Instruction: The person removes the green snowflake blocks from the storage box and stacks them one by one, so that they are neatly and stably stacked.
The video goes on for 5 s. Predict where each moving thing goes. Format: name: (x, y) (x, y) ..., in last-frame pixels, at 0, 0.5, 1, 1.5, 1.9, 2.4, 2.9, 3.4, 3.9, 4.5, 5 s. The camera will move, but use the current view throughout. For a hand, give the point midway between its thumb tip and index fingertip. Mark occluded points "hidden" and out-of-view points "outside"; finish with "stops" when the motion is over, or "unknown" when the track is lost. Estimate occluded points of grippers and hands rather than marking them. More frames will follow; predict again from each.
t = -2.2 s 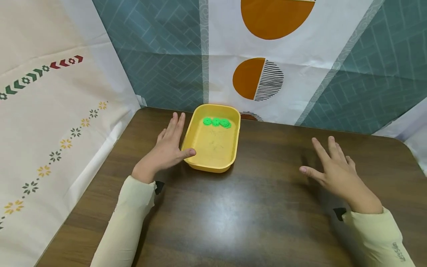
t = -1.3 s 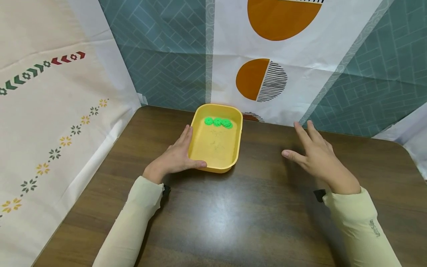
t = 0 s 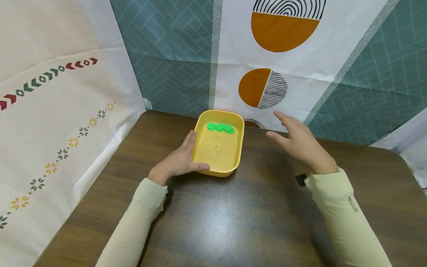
right hand: (268, 122) (256, 118) (242, 113) (227, 113) (214, 115) (207, 118) (213, 118) (222, 128) (219, 130) (220, 129) (218, 123)

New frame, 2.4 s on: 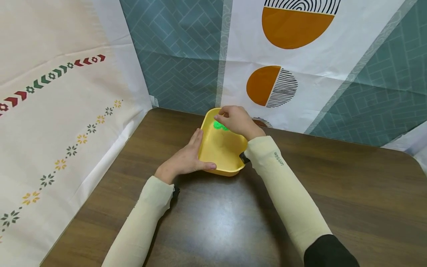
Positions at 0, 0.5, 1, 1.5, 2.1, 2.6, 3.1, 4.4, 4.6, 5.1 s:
green snowflake block: (227, 125) (227, 125) (226, 125) (226, 125) (226, 125) (225, 120) (225, 115) (232, 100) (240, 98) (263, 111)
right hand: (214, 117) (220, 116) (228, 126) (226, 128) (227, 128) (225, 122) (224, 117) (230, 101) (239, 99) (262, 113)

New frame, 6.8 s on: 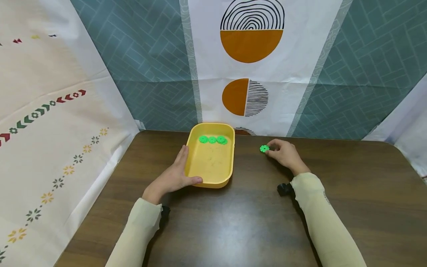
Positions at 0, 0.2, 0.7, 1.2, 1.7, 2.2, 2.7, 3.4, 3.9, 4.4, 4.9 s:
right hand: (265, 150) (265, 151) (264, 151) (264, 151) (260, 147) (247, 140) (229, 130) (210, 124) (200, 127) (201, 134) (202, 139)

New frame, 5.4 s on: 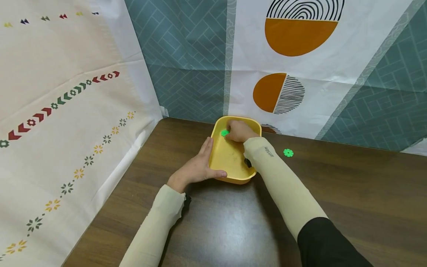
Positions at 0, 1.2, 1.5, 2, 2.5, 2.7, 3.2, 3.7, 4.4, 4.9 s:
green snowflake block: (225, 133) (224, 128) (224, 127) (223, 126) (223, 126) (223, 125) (223, 126) (224, 127) (236, 122) (260, 132)
right hand: (225, 135) (223, 129) (222, 128) (222, 127) (221, 127) (221, 127) (221, 128) (220, 129) (235, 124) (258, 132)

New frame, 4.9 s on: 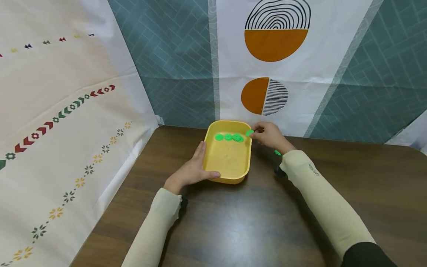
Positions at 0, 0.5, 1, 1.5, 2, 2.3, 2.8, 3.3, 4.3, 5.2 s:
green snowflake block: (250, 133) (252, 134) (272, 137) (282, 147) (280, 149) (280, 149) (279, 149) stops
right hand: (248, 133) (252, 137) (273, 140) (283, 148) (280, 151) (280, 151) (280, 150) (280, 150) (259, 133) (225, 121)

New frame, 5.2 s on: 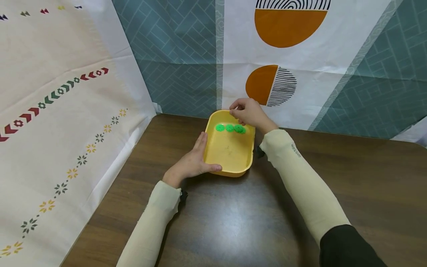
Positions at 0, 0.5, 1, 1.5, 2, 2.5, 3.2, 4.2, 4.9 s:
green snowflake block: (220, 128) (220, 128) (220, 128) (220, 128) (219, 129) (218, 129) (218, 128) (217, 127) (218, 119)
right hand: (228, 112) (223, 115) (220, 120) (220, 128) (219, 131) (219, 131) (219, 130) (218, 129) (217, 121)

